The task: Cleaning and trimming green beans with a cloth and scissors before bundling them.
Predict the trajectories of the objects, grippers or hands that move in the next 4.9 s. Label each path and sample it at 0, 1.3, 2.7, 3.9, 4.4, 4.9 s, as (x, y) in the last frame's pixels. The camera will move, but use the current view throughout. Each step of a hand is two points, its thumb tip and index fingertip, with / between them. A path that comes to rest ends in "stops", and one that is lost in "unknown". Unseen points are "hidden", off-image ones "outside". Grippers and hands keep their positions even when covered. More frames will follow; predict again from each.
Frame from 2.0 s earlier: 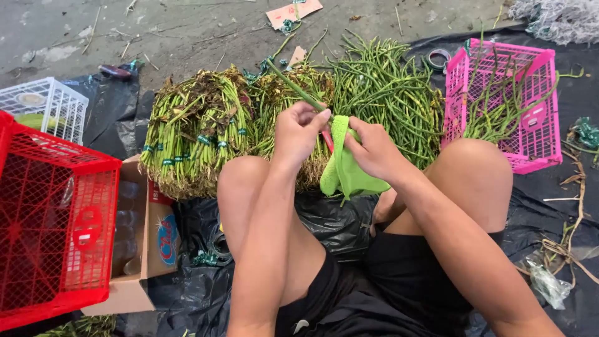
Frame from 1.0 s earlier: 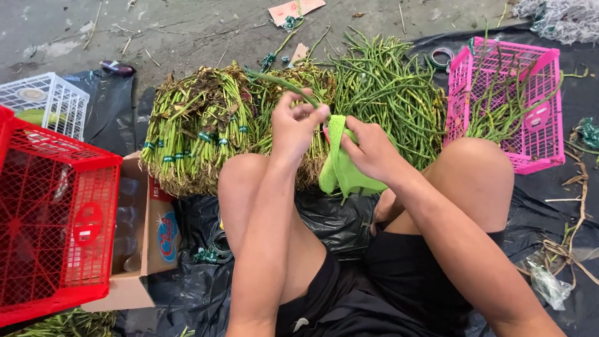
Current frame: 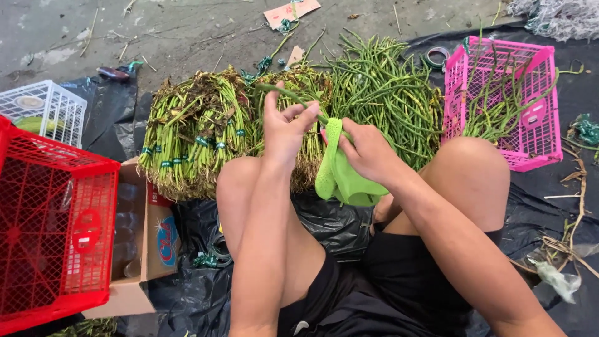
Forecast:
lime green cloth: (343, 174) (343, 170) (355, 166) (363, 161) (376, 181) (414, 139)
long green bean: (299, 97) (293, 101) (304, 97) (311, 117) (296, 81) (336, 67)
left hand: (314, 106)/(282, 85) (309, 102)/(259, 89) (294, 101)/(285, 102) (303, 122)/(307, 120) (288, 99)/(297, 96) (319, 84)/(323, 83)
right hand: (341, 138)/(347, 145) (342, 135)/(350, 143) (354, 134)/(363, 143) (358, 127)/(364, 127) (359, 152)/(357, 138) (381, 105)/(407, 106)

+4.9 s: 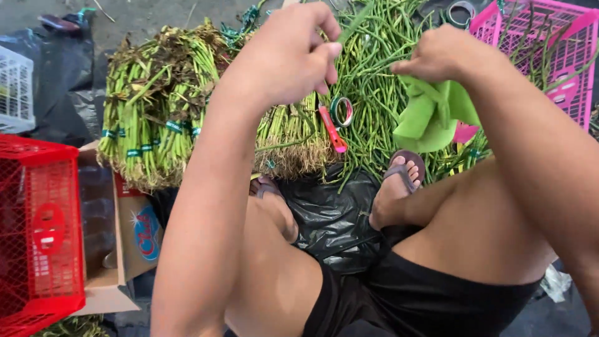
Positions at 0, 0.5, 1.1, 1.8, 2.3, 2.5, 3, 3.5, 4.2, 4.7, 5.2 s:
lime green cloth: (432, 114) (405, 144) (392, 137) (422, 81) (378, 179) (370, 157) (370, 141) (366, 145) (358, 130) (337, 157) (345, 160)
long green bean: (352, 26) (324, 62) (320, 65) (321, 78) (328, 134) (324, 124) (319, 106) (335, 114) (310, 99) (290, 100) (281, 96)
long green bean: hidden hidden hidden (404, 46) (348, 113) (340, 114) (335, 89) (351, 100) (337, 59) (336, 60) (311, 69)
left hand: (327, 51)/(332, 49) (302, 76)/(302, 69) (302, 91)/(298, 78) (319, 85)/(318, 91) (337, 125)/(338, 119) (344, 133)/(346, 133) (334, 106)/(338, 106) (348, 118)/(356, 111) (338, 90)/(342, 91) (339, 86)/(335, 87) (328, 86)/(324, 88)
right hand: (397, 70)/(427, 71) (382, 116)/(381, 99) (366, 97)/(369, 90) (410, 41)/(406, 27) (357, 130)/(362, 132) (351, 121)/(364, 128) (368, 87)/(382, 64) (371, 72)/(371, 72) (357, 79)/(364, 60) (333, 109)/(318, 95) (336, 105)/(318, 107)

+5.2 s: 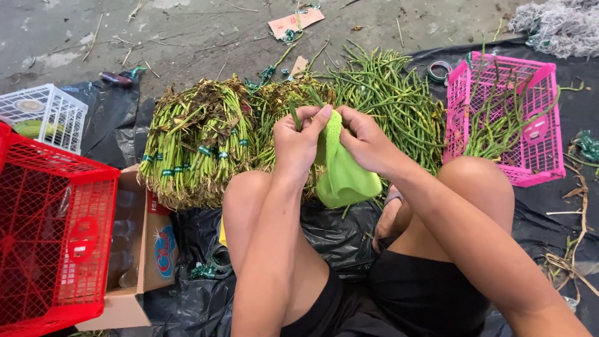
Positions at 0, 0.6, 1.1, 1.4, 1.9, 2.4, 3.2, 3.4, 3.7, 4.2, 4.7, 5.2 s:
lime green cloth: (343, 168) (349, 175) (351, 177) (351, 178) (348, 175) (351, 180) (356, 175) (359, 176) (357, 178) stops
long green bean: (295, 118) (287, 114) (276, 110) (293, 115) (295, 115) (278, 111) (287, 116) (271, 111) (295, 119) (287, 117) (275, 117) (255, 117)
long green bean: (317, 99) (316, 105) (300, 102) (301, 105) (292, 97) (281, 93) (283, 99) (284, 103) (312, 108) (304, 111) (289, 108) (277, 106)
left hand: (330, 111)/(327, 113) (315, 101)/(318, 107) (308, 100)/(307, 115) (327, 113)/(321, 127) (323, 109)/(323, 119) (312, 100)/(313, 109) (314, 106)/(316, 115) (302, 101)/(305, 109) (322, 117)/(321, 124) (313, 103)/(316, 114) (297, 94)/(303, 105) (279, 91)/(280, 94)
right hand: (336, 126)/(323, 127) (346, 139)/(338, 151) (336, 145)/(334, 155) (330, 142)/(335, 155) (327, 137)/(338, 150) (330, 146)/(342, 156) (333, 142)/(352, 151) (338, 142)/(358, 148) (340, 142)/(357, 152) (344, 146)/(342, 156) (336, 143)/(347, 153) (333, 148)/(341, 154)

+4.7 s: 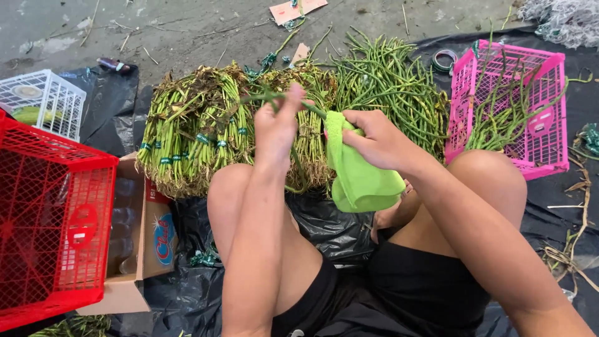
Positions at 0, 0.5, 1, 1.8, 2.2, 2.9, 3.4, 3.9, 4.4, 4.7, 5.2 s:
lime green cloth: (359, 170) (355, 171) (359, 166) (368, 171) (361, 177) (367, 159) (360, 168) (361, 170) (359, 166) (364, 169) (362, 175)
long green bean: (275, 107) (255, 107) (283, 106) (232, 105) (248, 107) (295, 108) (323, 107) (334, 114) (336, 114) (327, 109) (309, 95)
long green bean: (290, 98) (278, 95) (303, 93) (281, 93) (304, 101) (300, 111) (339, 114) (337, 115) (339, 114) (330, 109) (311, 95)
left hand: (298, 84)/(304, 95) (280, 80)/(281, 84) (318, 97)/(308, 93) (253, 80)/(248, 80) (272, 83)/(268, 83) (319, 90)/(317, 102) (327, 102)/(342, 100) (346, 114)/(361, 110) (344, 115)/(360, 110) (332, 105)/(351, 106) (313, 88)/(330, 107)
right hand: (338, 134)/(349, 144) (334, 139)/(342, 145) (341, 137)/(345, 138) (345, 144)/(357, 144) (340, 138)/(329, 129) (355, 113)/(359, 131) (338, 136)/(354, 144) (339, 133)/(348, 141) (340, 126)/(349, 136) (339, 131)/(350, 136) (321, 150)/(333, 144)

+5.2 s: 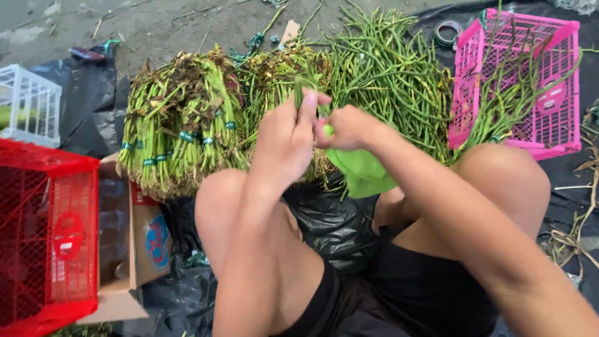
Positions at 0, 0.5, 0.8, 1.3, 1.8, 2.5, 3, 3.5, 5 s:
lime green cloth: (363, 170) (376, 174) (383, 176) (381, 182) (380, 191) (378, 189) (386, 152) (403, 118) (365, 197)
long green bean: (299, 95) (307, 143) (311, 148) (314, 153) (320, 163) (330, 166) (330, 154) (317, 139) (317, 144)
long green bean: (301, 95) (308, 139) (309, 143) (312, 147) (318, 160) (328, 161) (328, 151) (319, 136) (318, 141)
left hand: (303, 89)/(324, 107) (312, 145)/(311, 154) (311, 154)/(312, 150) (315, 156)/(313, 153) (319, 164)/(316, 175) (329, 171)/(325, 163) (332, 160)/(328, 161) (326, 144)/(326, 149) (324, 140)/(323, 161)
right hand: (317, 146)/(330, 137) (373, 146)/(384, 129) (387, 144)/(398, 140) (381, 153)/(396, 152) (374, 164)/(381, 162) (371, 163)/(379, 162) (374, 121)/(372, 113) (378, 96)/(367, 88) (328, 177)/(335, 166)

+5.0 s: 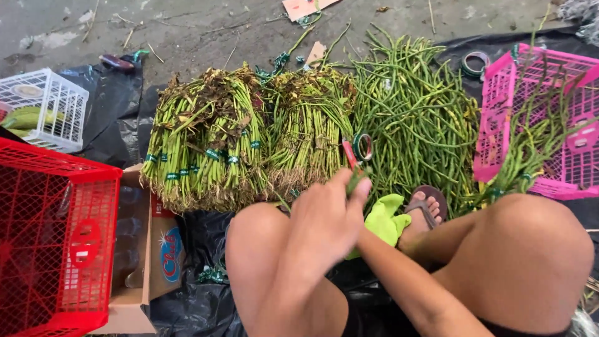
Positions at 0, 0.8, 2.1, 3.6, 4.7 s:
lime green cloth: (382, 222) (375, 224) (395, 223) (376, 204) (433, 159)
long green bean: (354, 183) (337, 176) (297, 160) (325, 162) (276, 162)
long green bean: (356, 180) (339, 173) (301, 164) (329, 165) (282, 164)
long green bean: hidden hidden (332, 135) (363, 137) (304, 124)
left hand: (364, 181)/(358, 199) (348, 183)/(342, 190) (341, 150)/(339, 152) (364, 157)/(363, 167) (313, 133)/(316, 145)
right hand: (345, 198)/(352, 188) (357, 209)/(358, 197) (361, 192)/(356, 157) (393, 167)/(378, 136) (422, 127)/(437, 111)

